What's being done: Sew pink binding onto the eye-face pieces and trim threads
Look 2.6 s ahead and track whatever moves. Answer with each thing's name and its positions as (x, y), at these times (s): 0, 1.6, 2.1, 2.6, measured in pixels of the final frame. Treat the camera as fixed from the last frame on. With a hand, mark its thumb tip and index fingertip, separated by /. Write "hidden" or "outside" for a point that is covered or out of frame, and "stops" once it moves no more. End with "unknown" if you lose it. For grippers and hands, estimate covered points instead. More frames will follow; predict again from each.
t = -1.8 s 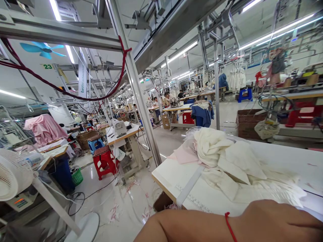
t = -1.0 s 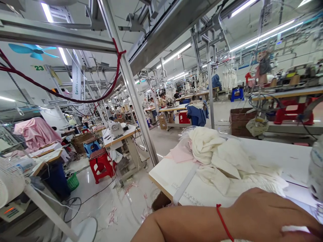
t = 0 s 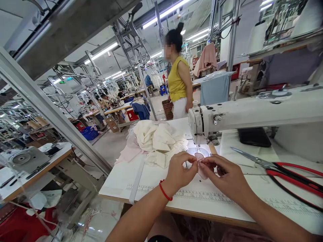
small pink fabric piece: (202, 169) (199, 165) (200, 166) (195, 165)
left hand: (198, 163)/(198, 165) (201, 168)/(200, 165) (198, 163)/(200, 163) (190, 155)/(192, 161)

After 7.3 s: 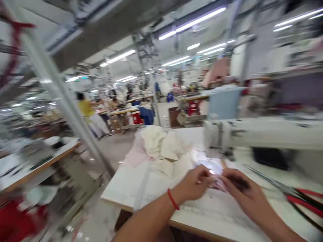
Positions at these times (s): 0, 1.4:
left hand: (220, 179)/(215, 180) (211, 179)/(212, 182)

